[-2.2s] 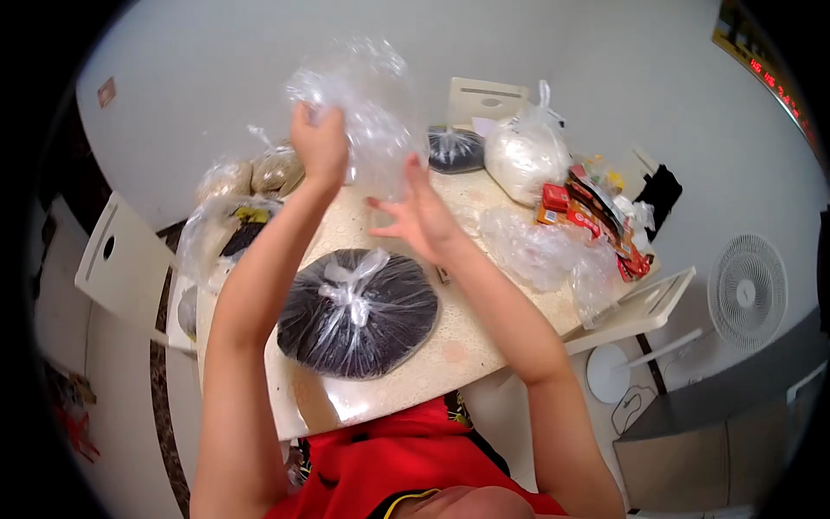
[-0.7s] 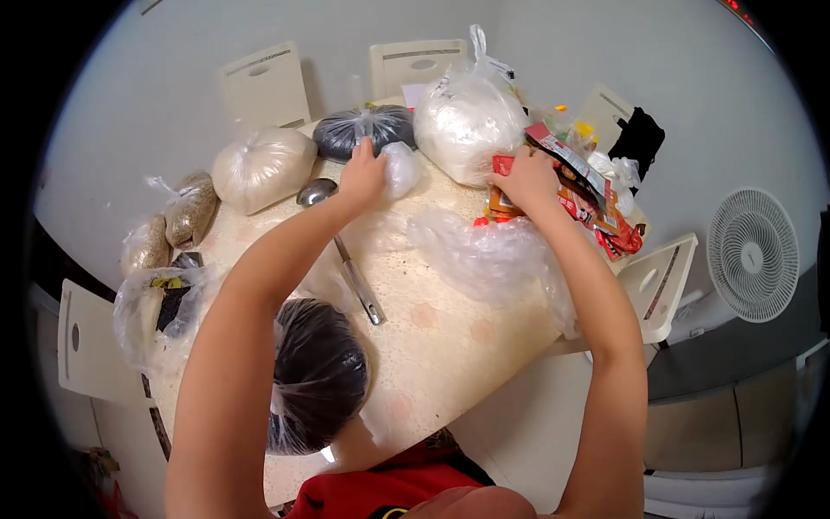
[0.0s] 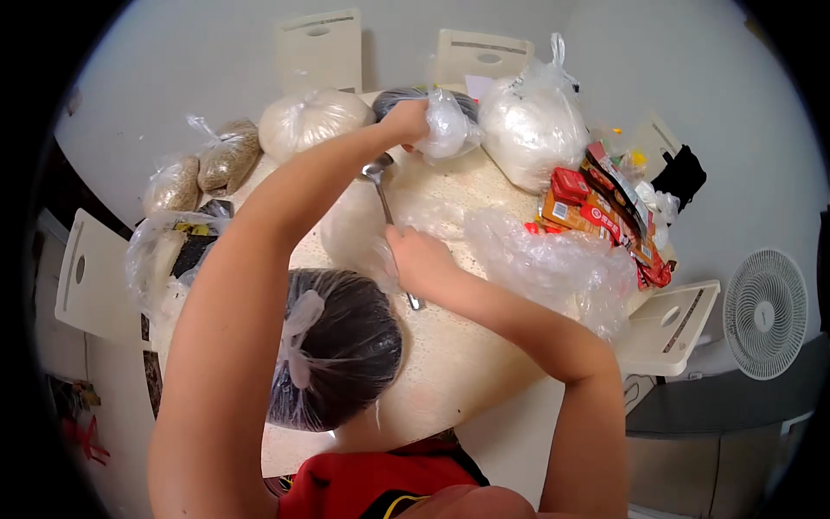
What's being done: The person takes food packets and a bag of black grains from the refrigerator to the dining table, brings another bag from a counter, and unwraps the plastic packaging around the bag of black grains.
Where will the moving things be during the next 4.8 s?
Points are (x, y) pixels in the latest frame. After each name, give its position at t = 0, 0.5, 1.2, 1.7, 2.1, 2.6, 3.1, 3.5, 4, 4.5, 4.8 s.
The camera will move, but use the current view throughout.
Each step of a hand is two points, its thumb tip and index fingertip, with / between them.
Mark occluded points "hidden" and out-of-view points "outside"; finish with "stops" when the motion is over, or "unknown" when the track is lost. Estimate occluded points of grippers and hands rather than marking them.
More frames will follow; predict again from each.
clear plastic bag: (446, 127) (461, 153) (475, 158) (462, 155) stops
small red sauce tub: (568, 182) (568, 182) (498, 131) (482, 147) stops
clear plastic bag: (525, 257) (525, 257) (525, 257) (525, 257) (527, 248) (526, 245) (420, 182) (403, 178) (438, 222) (482, 230) (425, 137)
left hand: (423, 126)/(428, 114) (442, 152)/(437, 141) (458, 160)/(452, 149) (500, 188)/(491, 166) (509, 176)/(518, 171) (503, 209)/(496, 196) (307, 220)/(282, 211) (277, 212)/(259, 117) (409, 256)/(424, 258) (456, 241)/(486, 210) (400, 127)/(412, 104)
right hand: (396, 260)/(397, 243) (525, 170)/(525, 173) (494, 143)/(515, 127) (520, 141)/(530, 133) (576, 272)/(583, 256) (594, 244)/(613, 236) (500, 209)/(514, 201) (533, 223)/(544, 191) (434, 274)/(500, 215) (491, 192)/(482, 182) (477, 154)/(483, 135)

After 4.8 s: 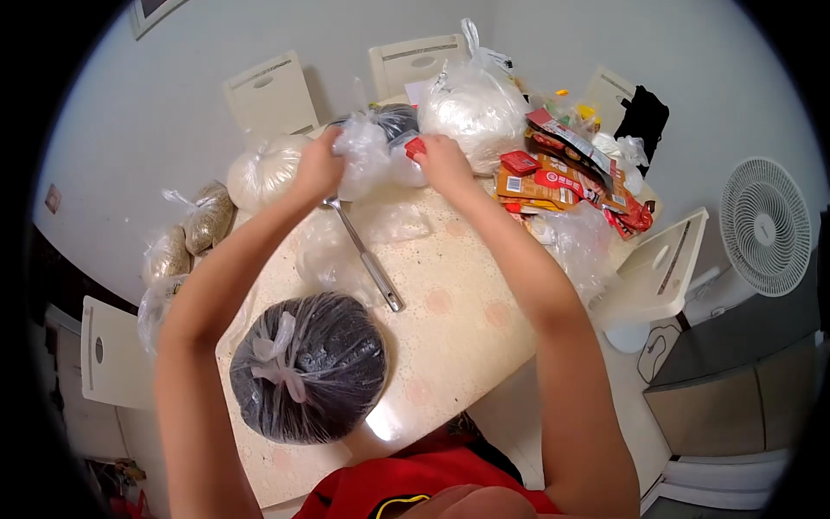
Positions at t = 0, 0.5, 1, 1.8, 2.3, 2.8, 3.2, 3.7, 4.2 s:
small red sauce tub: (416, 149) (452, 140) (436, 177) (455, 199) stops
clear plastic bag: (362, 156) (429, 176) (426, 187) (424, 180) stops
clear plastic bag: (577, 249) (577, 249) (577, 249) (576, 250) (551, 186) (387, 211) (234, 159) (274, 234) (282, 302)
left hand: (337, 154)/(342, 131) (419, 181)/(413, 167) (419, 153)/(415, 148) (559, 285)/(538, 212) (471, 144)/(479, 145) (270, 226)/(256, 198) (78, 250)/(59, 214) (141, 296)/(148, 251) (131, 354)/(119, 292)
right hand: (417, 156)/(419, 137) (470, 132)/(461, 120) (465, 176)/(470, 176) (625, 230)/(619, 226) (631, 237)/(654, 230) (472, 175)/(478, 174) (336, 61)/(372, 53) (383, 170)/(379, 165) (432, 398)/(423, 279)

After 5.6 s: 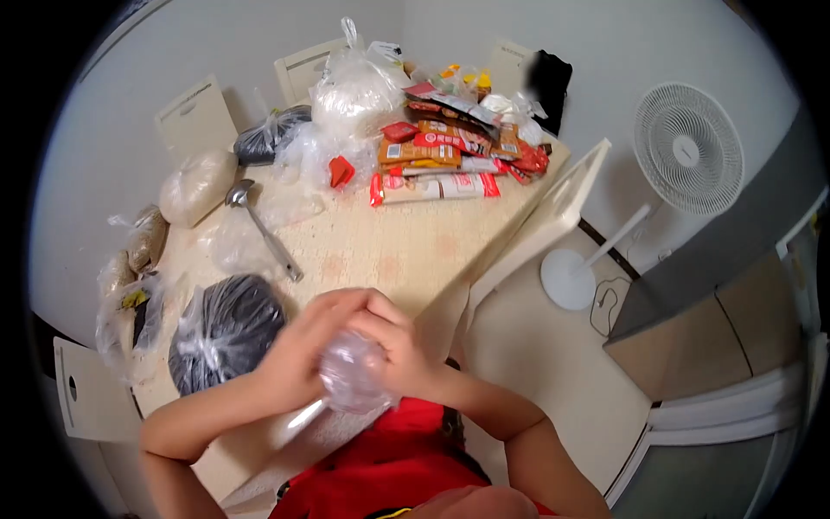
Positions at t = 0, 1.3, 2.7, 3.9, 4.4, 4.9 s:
clear plastic bag: (353, 371) (738, 239) hidden hidden hidden hidden
left hand: (349, 360)/(364, 295) (724, 239)/(745, 223) unknown
right hand: (351, 352)/(336, 316) (740, 200)/(724, 217) unknown

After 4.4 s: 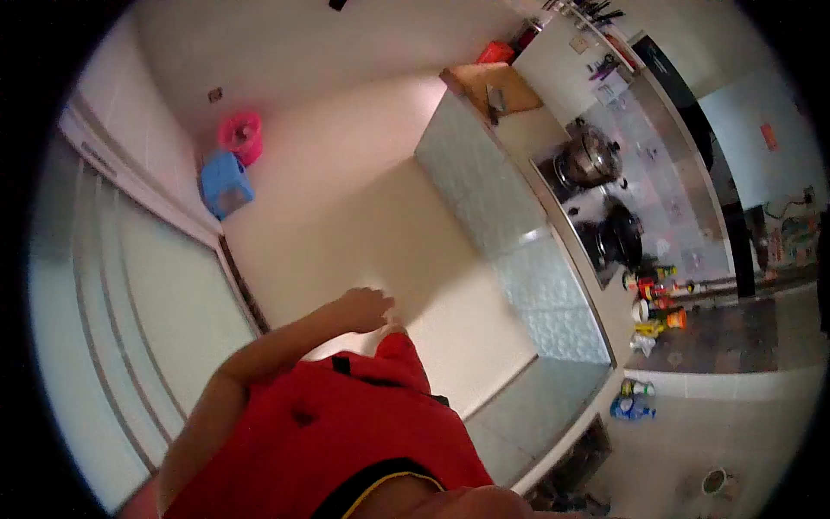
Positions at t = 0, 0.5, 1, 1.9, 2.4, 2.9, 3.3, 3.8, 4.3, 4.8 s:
clear plastic bag: hidden hidden hidden (481, 19) (503, 34) (543, 45) (548, 42) (548, 25) (555, 24) (559, 24)
left hand: (385, 322)/(386, 307) (272, 277)/(267, 280) (286, 125)/(282, 129) (371, 36)/(368, 38) (461, 17)/(460, 20) (498, 27)/(497, 29) (532, 22)/(526, 21) (543, 18)/(542, 18) (554, 19)/(554, 16) (549, 20)/(548, 20)
right hand: (456, 457)/(461, 458) (490, 164)/(491, 165) (403, 53)/(399, 53) (478, 15)/(476, 20) (508, 34)/(505, 37) (546, 46)/(545, 48) (550, 46)/(550, 49) (549, 22)/(546, 25) (556, 23)/(554, 23) (563, 26)/(561, 25)

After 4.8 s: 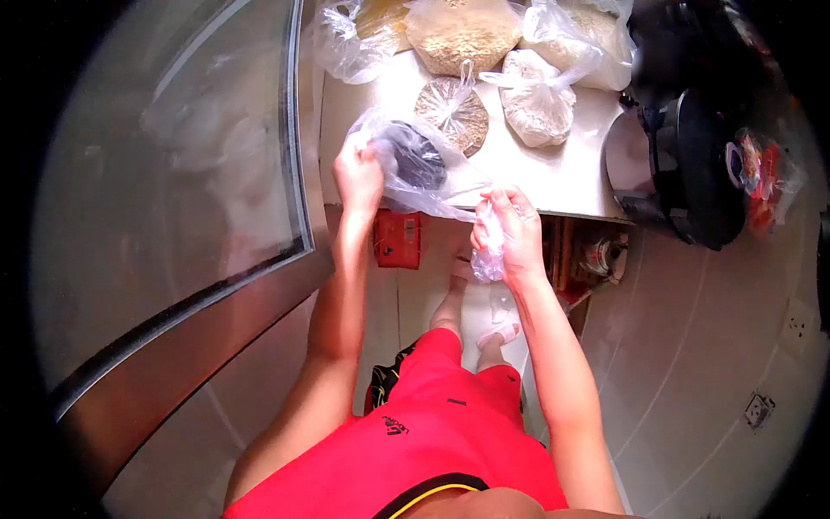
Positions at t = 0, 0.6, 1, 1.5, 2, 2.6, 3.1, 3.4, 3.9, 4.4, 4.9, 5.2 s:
clear plastic bag: (488, 253) (466, 274) (464, 286) (505, 331) (511, 334) (517, 338) (597, 392) (614, 437) (550, 401) (561, 339) hidden hidden
translucent outer plastic bag: (409, 169) (420, 172) (425, 193) (493, 330) (477, 320) (483, 295) (624, 388) (628, 411) (591, 377) (583, 385) (583, 418) (548, 401)
small bag of black grains: (412, 156) (419, 156) (422, 180) (494, 299) (489, 293) (452, 160) (381, 123) (371, 136) stops
left hand: (369, 138)/(369, 132) (421, 161)/(368, 121) (384, 181)/(394, 184) (470, 340)/(462, 361) (439, 293)/(463, 290) (355, 128)/(370, 114) (353, 124)/(345, 119) (530, 240)/(463, 183) (548, 352)/(559, 343) (542, 412)/(555, 398) (548, 417)/(558, 408) (525, 385)/(536, 369)
right hand: (497, 190)/(484, 192) (450, 240)/(468, 178) (463, 261)/(484, 198) (524, 336)/(543, 282) (485, 341)/(488, 319) (529, 352)/(533, 301) (635, 423)/(656, 361) (656, 464)/(674, 400) (608, 427)/(604, 411) (618, 383)/(602, 382) (639, 410)/(636, 386) (569, 415)/(580, 397)

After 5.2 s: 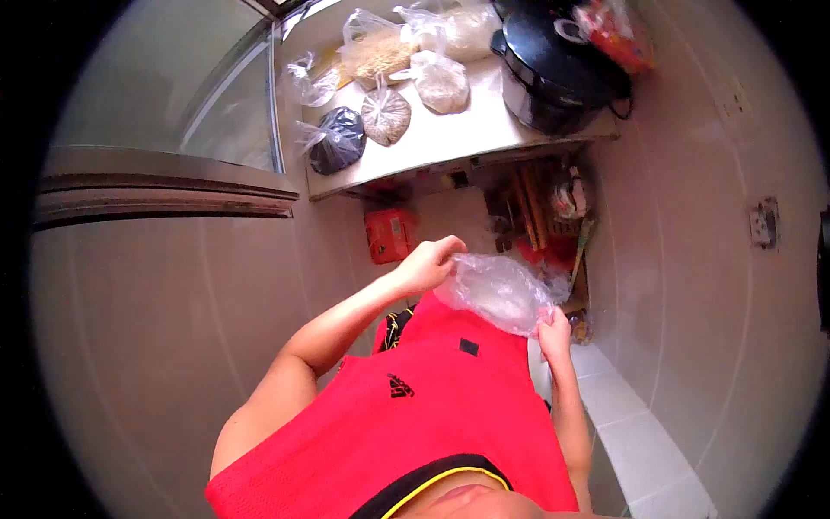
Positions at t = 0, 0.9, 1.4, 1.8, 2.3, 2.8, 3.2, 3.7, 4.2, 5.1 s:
translucent outer plastic bag: (499, 292) (530, 350) (502, 434) (516, 511) outside outside outside outside outside outside
small bag of black grains: (336, 140) (349, 129) (524, 384) outside outside outside outside outside outside outside
left hand: (451, 257)/(458, 241) (318, 123)/(320, 127) (511, 383)/(494, 392) outside outside outside outside outside outside outside
right hand: (543, 321)/(550, 301) (540, 385)/(538, 377) (479, 482)/(488, 480) outside outside outside outside outside outside outside

